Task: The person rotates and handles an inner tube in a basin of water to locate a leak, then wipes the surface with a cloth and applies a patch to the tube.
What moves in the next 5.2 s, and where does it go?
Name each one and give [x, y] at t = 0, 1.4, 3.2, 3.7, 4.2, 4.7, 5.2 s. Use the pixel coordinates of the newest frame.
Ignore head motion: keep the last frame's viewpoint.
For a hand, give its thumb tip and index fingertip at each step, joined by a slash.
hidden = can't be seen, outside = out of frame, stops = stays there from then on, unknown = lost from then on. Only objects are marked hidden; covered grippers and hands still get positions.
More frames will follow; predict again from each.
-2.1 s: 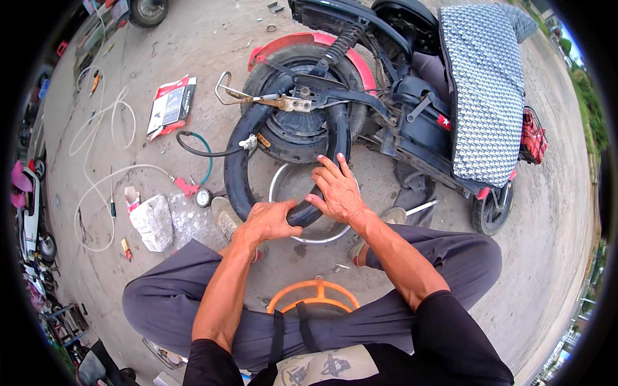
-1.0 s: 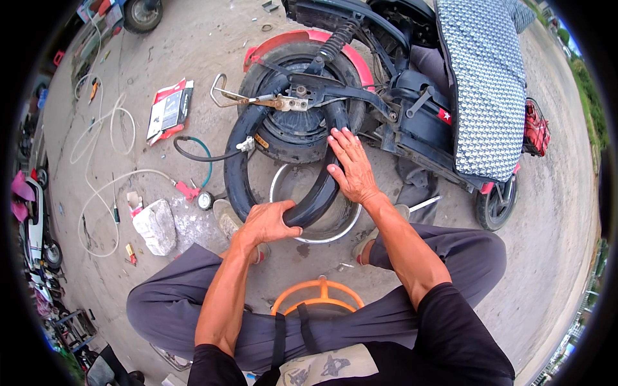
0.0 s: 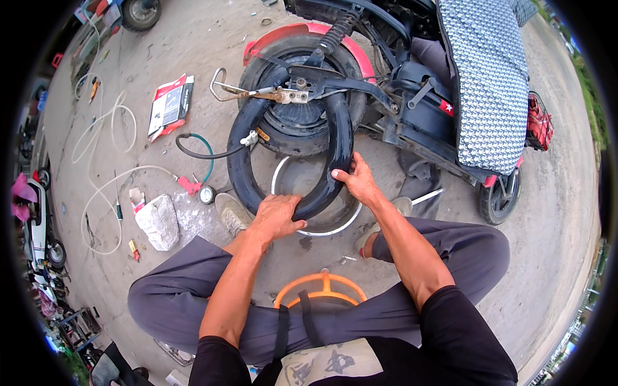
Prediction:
black rubber inner tube: [337, 164] [349, 148] [340, 150] [337, 152] [336, 153] [338, 154] [346, 152]
left hand: [303, 225]/[297, 204] [284, 189]/[267, 172] [347, 171]/[355, 170] [328, 172]/[323, 165] [326, 180]/[318, 165] [323, 192]/[322, 168] [324, 194]/[326, 172]
right hand: [332, 173]/[341, 154] [341, 175]/[355, 155] [337, 175]/[351, 161] [334, 175]/[350, 159] [333, 174]/[350, 161] [333, 177]/[356, 157] [332, 169]/[367, 154]

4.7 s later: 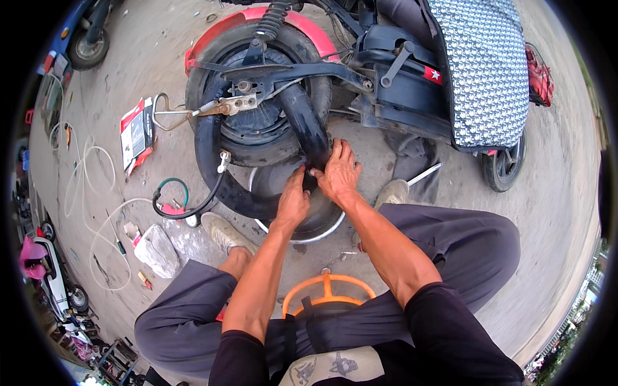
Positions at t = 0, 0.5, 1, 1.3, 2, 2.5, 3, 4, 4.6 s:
black rubber inner tube: [316, 147] [324, 142] [326, 138] [325, 138] [322, 147] [315, 161] [314, 157] [312, 155] [319, 157]
left hand: [307, 191]/[301, 165] [309, 192]/[306, 167] [313, 192]/[308, 167] [313, 194]/[309, 168] [324, 207]/[311, 186] [318, 220]/[301, 196] [316, 221]/[297, 195] unknown
right hand: [314, 174]/[336, 146] [312, 165]/[348, 139] [314, 165]/[348, 139] unknown

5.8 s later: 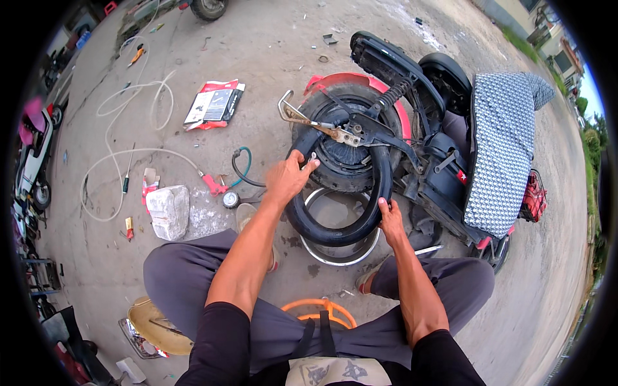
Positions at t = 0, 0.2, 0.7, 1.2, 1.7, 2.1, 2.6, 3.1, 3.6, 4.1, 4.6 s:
black rubber inner tube: [380, 190] [382, 188] [376, 196] [371, 199] [370, 200] [368, 198] [377, 190] [379, 200] stops
left hand: [311, 162]/[299, 165] [312, 168]/[308, 163] [307, 168]/[302, 157] [299, 165]/[311, 145] [290, 157]/[298, 138] [284, 165]/[286, 148] [214, 168]/[204, 166] [216, 187]/[200, 187] [213, 188]/[204, 195] [219, 183]/[214, 193] [221, 178]/[217, 191]
right hand: [380, 198]/[382, 197] [378, 198]/[382, 197] [377, 199]/[375, 199] [369, 204]/[370, 197] [367, 209]/[368, 198] [369, 205]/[368, 198] [373, 201]/[372, 197] [373, 203]/[383, 197] [367, 203]/[388, 194] stops

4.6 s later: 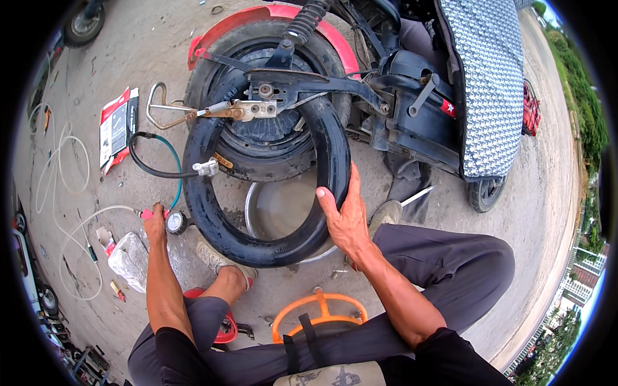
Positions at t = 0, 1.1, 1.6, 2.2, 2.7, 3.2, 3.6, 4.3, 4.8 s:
black rubber inner tube: [333, 177] [322, 175] [318, 178] [326, 151] [320, 172] [315, 176] [315, 182] [299, 184] [300, 173]
round metal basin: [294, 212] [294, 212] [294, 212] [294, 212] [294, 212] [294, 212] [301, 208] [341, 205] [422, 225]
left hand: [159, 204]/[164, 216] [153, 156]/[138, 145] [332, 217]/[307, 197] [330, 231]/[308, 202] [327, 224]/[306, 191] [322, 229]/[308, 198] [316, 240]/[301, 207] [303, 237]/[294, 205] [296, 224]/[287, 198]
right hand: [320, 190]/[354, 161] [328, 179]/[333, 168] [330, 167]/[332, 177] [278, 183]/[280, 174] [362, 171]/[357, 149] [400, 201]/[398, 192] [324, 225]/[323, 224] [350, 234]/[348, 229] [402, 252]/[402, 245]

